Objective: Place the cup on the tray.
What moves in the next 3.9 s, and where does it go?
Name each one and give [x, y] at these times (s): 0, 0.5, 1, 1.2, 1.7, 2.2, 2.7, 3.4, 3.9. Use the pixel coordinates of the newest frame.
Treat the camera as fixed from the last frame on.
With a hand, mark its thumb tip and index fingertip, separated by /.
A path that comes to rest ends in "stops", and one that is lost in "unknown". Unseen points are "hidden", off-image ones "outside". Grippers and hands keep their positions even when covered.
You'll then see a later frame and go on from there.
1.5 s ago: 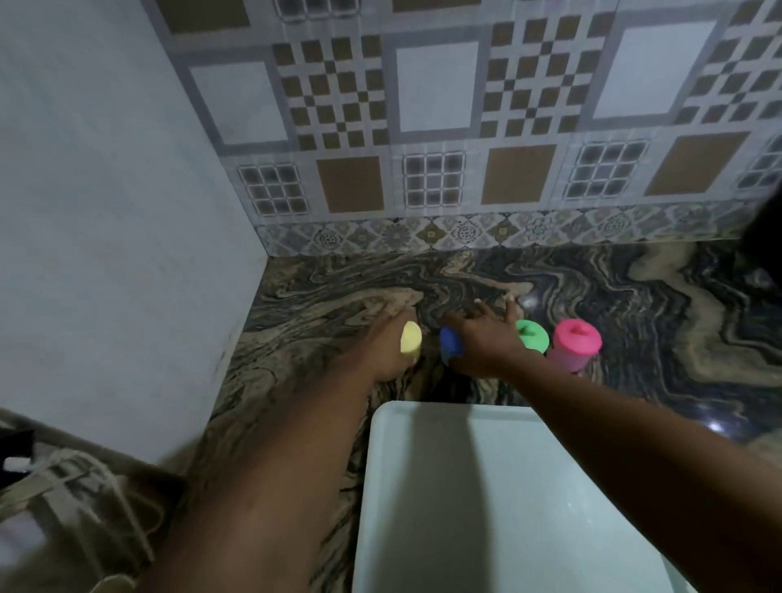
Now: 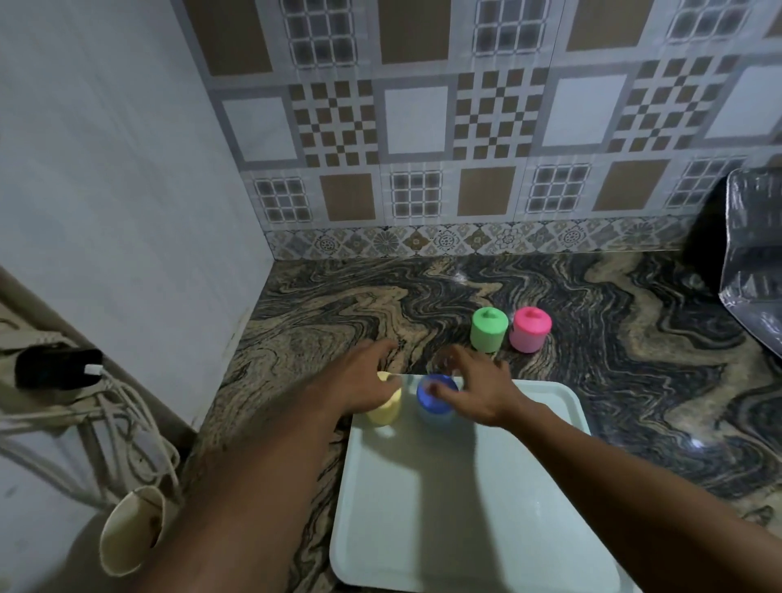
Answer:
green lidded cup: [489, 330] [489, 330] [497, 327] [500, 333] [502, 394] [504, 396] stops
pink lidded cup: [529, 329] [525, 327] [529, 328] [540, 328] [545, 388] [549, 397] [550, 404] stops
pale rectangular tray: [470, 492] [470, 492] [470, 492] [470, 492] [470, 492] [470, 492] [468, 461] [463, 371] [455, 317]
left hand: [398, 379]/[396, 343] [467, 342]/[469, 292] [497, 343]/[497, 306] [499, 349]/[499, 311] [506, 414]/[502, 368] [505, 395]/[504, 354] [466, 521]/[454, 464] [450, 394]/[440, 360] [442, 325]/[433, 301]
right hand: [428, 386]/[443, 356] [514, 327]/[531, 293] [518, 335]/[531, 303] [529, 337]/[541, 302] [534, 407]/[548, 364] [552, 396]/[562, 364] [487, 514]/[495, 471] [471, 385]/[474, 357] [458, 315]/[460, 296]

